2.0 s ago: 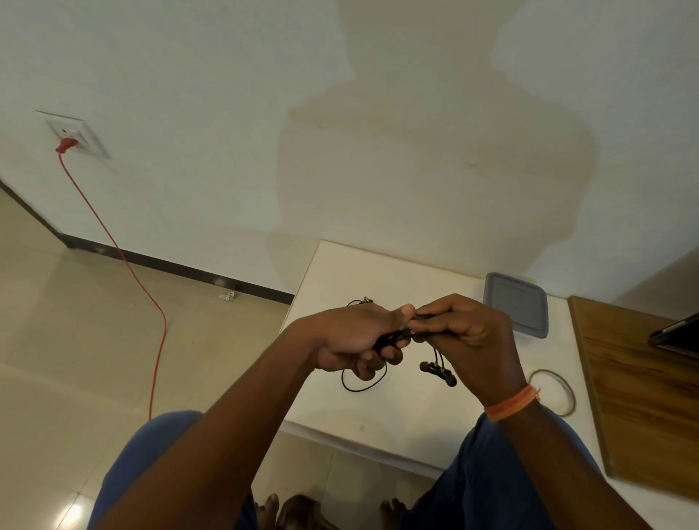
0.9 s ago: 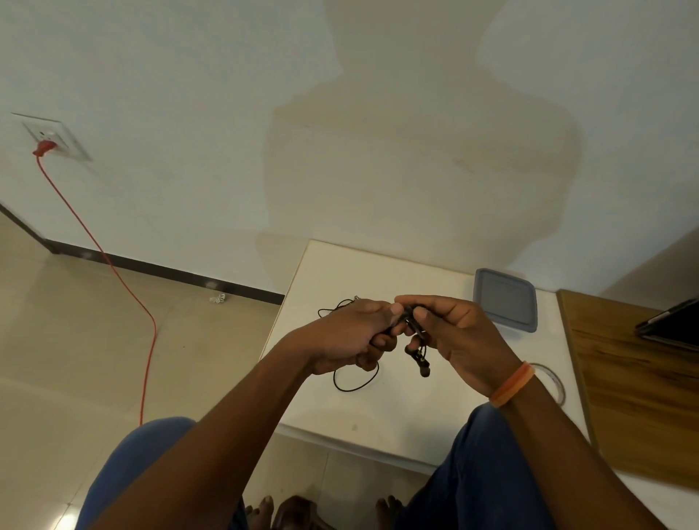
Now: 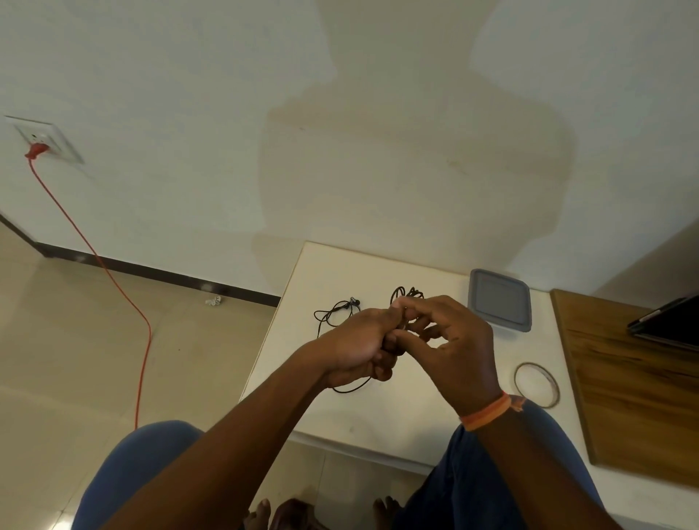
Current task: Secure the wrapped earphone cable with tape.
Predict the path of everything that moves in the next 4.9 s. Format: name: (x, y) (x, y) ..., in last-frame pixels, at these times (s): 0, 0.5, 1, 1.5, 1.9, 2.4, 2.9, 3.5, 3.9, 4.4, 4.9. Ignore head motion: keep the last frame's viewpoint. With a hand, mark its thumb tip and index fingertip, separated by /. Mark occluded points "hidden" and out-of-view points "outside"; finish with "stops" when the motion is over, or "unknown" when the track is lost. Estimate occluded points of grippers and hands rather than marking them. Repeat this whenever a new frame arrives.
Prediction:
coiled black earphones: (402, 317) (399, 312) (401, 305) (388, 300) (409, 303) (414, 306) (414, 301) (422, 298) (418, 293) (413, 293) (406, 300)
small strip of clear tape: hidden hidden hidden (426, 302) (406, 308) (408, 313) (408, 310) (419, 307) (415, 301) (409, 294) (405, 304)
left hand: (402, 300)/(408, 335) (394, 281)/(403, 330) (396, 320)/(395, 329) (384, 318)/(382, 324) (409, 311)/(403, 331) (409, 319)/(401, 334) (409, 314)/(402, 331) (418, 306)/(429, 324) (411, 303)/(432, 318) (412, 309)/(404, 321) (405, 316)/(406, 331)
right hand: (392, 331)/(398, 300) (413, 312)/(406, 293) (411, 319)/(411, 311) (433, 303)/(436, 289) (412, 315)/(418, 300) (413, 318)/(415, 312) (417, 311)/(422, 298) (418, 314)/(414, 308) (421, 311)/(411, 293) (415, 303)/(401, 296) (406, 307)/(395, 289)

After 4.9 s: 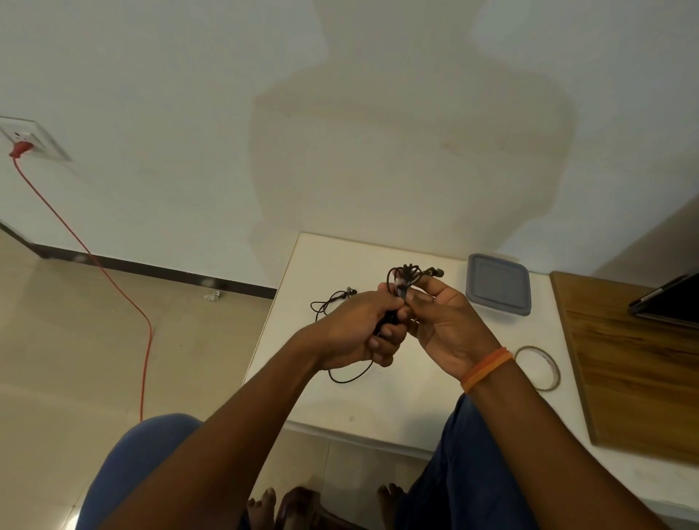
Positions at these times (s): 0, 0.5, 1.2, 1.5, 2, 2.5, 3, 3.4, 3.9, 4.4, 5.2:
coiled black earphones: (401, 288) (391, 285) (392, 286) (401, 285) (407, 281) (403, 276) (397, 277) (390, 279) (393, 282) (391, 288) (419, 330)
small strip of clear tape: (400, 292) (388, 286) (385, 287) (390, 286) (398, 283) (407, 280) (401, 283) (394, 283) (396, 293) (398, 300) (420, 331)
left hand: (401, 305)/(401, 320) (400, 304)/(400, 316) (388, 300)/(399, 318) (393, 288)/(401, 305) (402, 289)/(393, 316) (394, 280)/(396, 307) (390, 287)/(392, 308) (380, 287)/(381, 305) (385, 286)/(388, 309) (386, 287)/(382, 314) (415, 331)/(392, 355)
right hand: (401, 295)/(390, 277) (394, 289)/(374, 266) (392, 293)/(389, 261) (401, 284)/(401, 258) (406, 283)/(408, 260) (402, 282)/(401, 273) (412, 281)/(412, 273) (427, 284)/(422, 266) (404, 293)/(403, 290) (410, 302)/(404, 308) (444, 290)/(431, 273)

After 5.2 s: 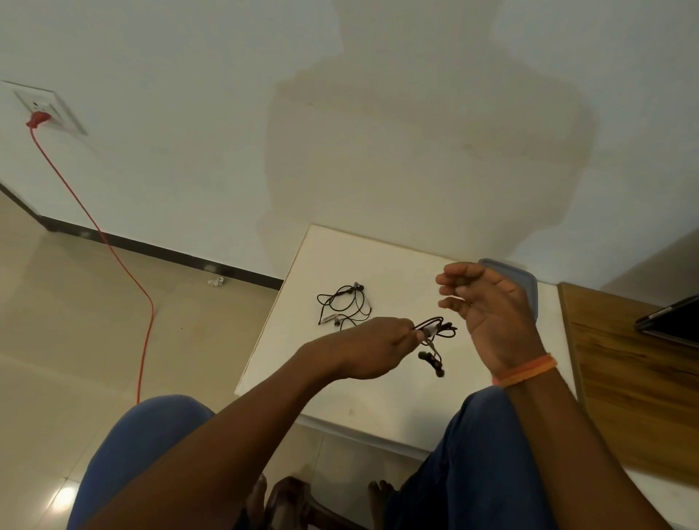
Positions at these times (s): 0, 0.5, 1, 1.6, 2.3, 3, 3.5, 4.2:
coiled black earphones: (428, 330) (427, 317) (424, 325) (419, 319) (446, 320) (418, 307) (412, 306) (414, 299)
small strip of clear tape: (429, 331) (427, 317) hidden hidden hidden hidden (410, 304) (408, 302)
left hand: (424, 330)/(399, 352) (417, 316)/(401, 336) (420, 322)/(401, 340) (412, 326)/(418, 320) (408, 307)/(432, 290) (394, 303)/(407, 305) (399, 299)/(399, 313) (397, 290)/(405, 302)
right hand: (456, 291)/(445, 273) (442, 335)/(416, 295) (425, 310)/(413, 309) (418, 294)/(411, 309) (430, 300)/(429, 320) (410, 326)/(412, 305) (421, 305)/(411, 300) (410, 311)/(421, 275)

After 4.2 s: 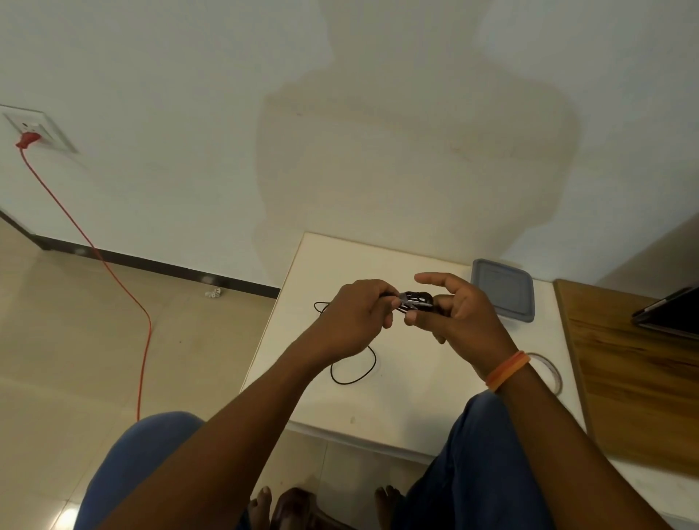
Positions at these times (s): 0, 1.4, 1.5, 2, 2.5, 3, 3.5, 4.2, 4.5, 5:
left hand: (392, 295)/(400, 306) (391, 303)/(396, 320) (393, 304)/(396, 322) (404, 305)/(400, 323) (400, 303)/(405, 322) (403, 313)/(396, 285) (397, 316)/(395, 296) (398, 293)/(403, 301) (400, 305)/(407, 305) (404, 297)/(396, 297)
right hand: (406, 315)/(415, 279) (403, 309)/(403, 295) (404, 312)/(404, 293) (406, 311)/(404, 298) (398, 310)/(391, 303) (405, 304)/(396, 305) (408, 296)/(399, 295) (402, 302)/(401, 289) (407, 299)/(403, 298) (408, 296)/(405, 299)

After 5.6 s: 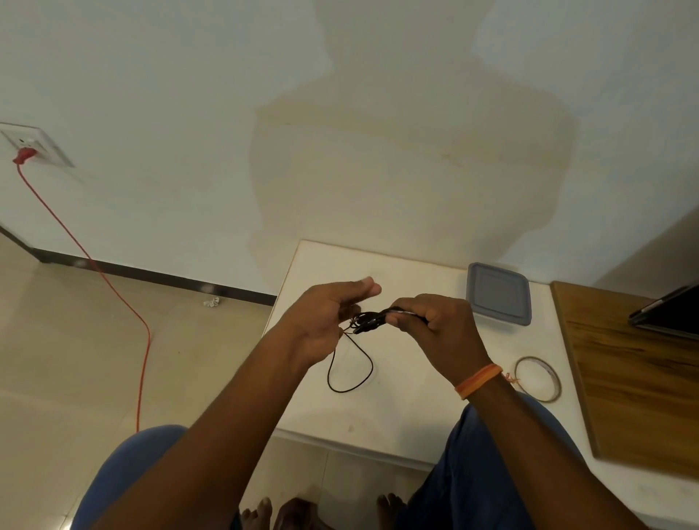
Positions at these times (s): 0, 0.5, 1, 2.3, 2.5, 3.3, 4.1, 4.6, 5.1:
coiled black earphones: (384, 316) (393, 306) (392, 314) (387, 289) (387, 288) (388, 289) (383, 282) (382, 288) (382, 277)
left hand: (377, 279)/(383, 285) (389, 303)/(395, 298) (373, 309)/(386, 309) (400, 303)/(407, 293) (399, 303)/(405, 293) (387, 307)/(396, 299) (389, 289)/(397, 290) (393, 294)/(397, 301) (386, 275)/(393, 279)
right hand: (391, 313)/(387, 310) (392, 310)/(388, 304) (389, 319)/(383, 311) (400, 293)/(396, 277) (399, 292)/(403, 272) (400, 291)/(395, 279) (398, 293)/(383, 273) (393, 304)/(388, 269) (389, 292)/(405, 254)

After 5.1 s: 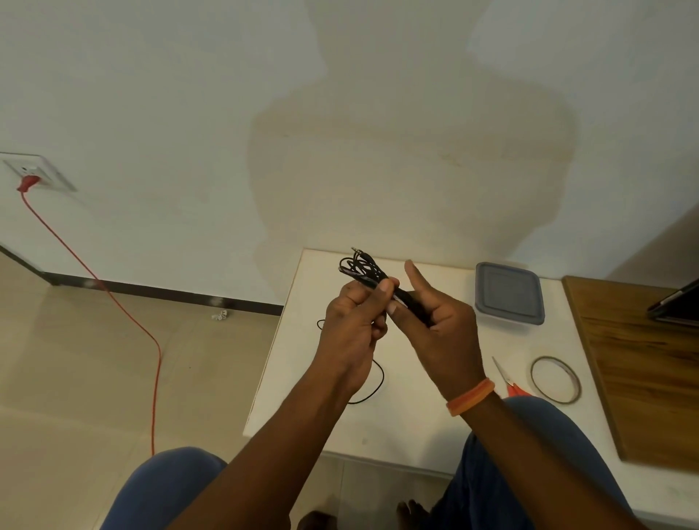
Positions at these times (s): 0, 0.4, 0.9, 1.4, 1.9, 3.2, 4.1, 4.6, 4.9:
coiled black earphones: (386, 286) (388, 287) (393, 296) (398, 299) (398, 307) (387, 320) (374, 318) (387, 315) (382, 305)
left hand: (389, 285)/(397, 288) (395, 290)/(402, 296) (406, 300)/(410, 311) (404, 304)/(408, 322) (403, 309)/(407, 309) (396, 320)/(398, 319) (381, 312)/(385, 314) (392, 309)/(398, 311) (386, 295)/(398, 296)
right hand: (393, 301)/(407, 262) (406, 295)/(403, 272) (406, 294)/(404, 276) (410, 299)/(405, 294) (406, 313)/(398, 309) (400, 322)/(398, 317) (388, 320)/(384, 322) (397, 315)/(402, 293) (399, 319)/(397, 298)

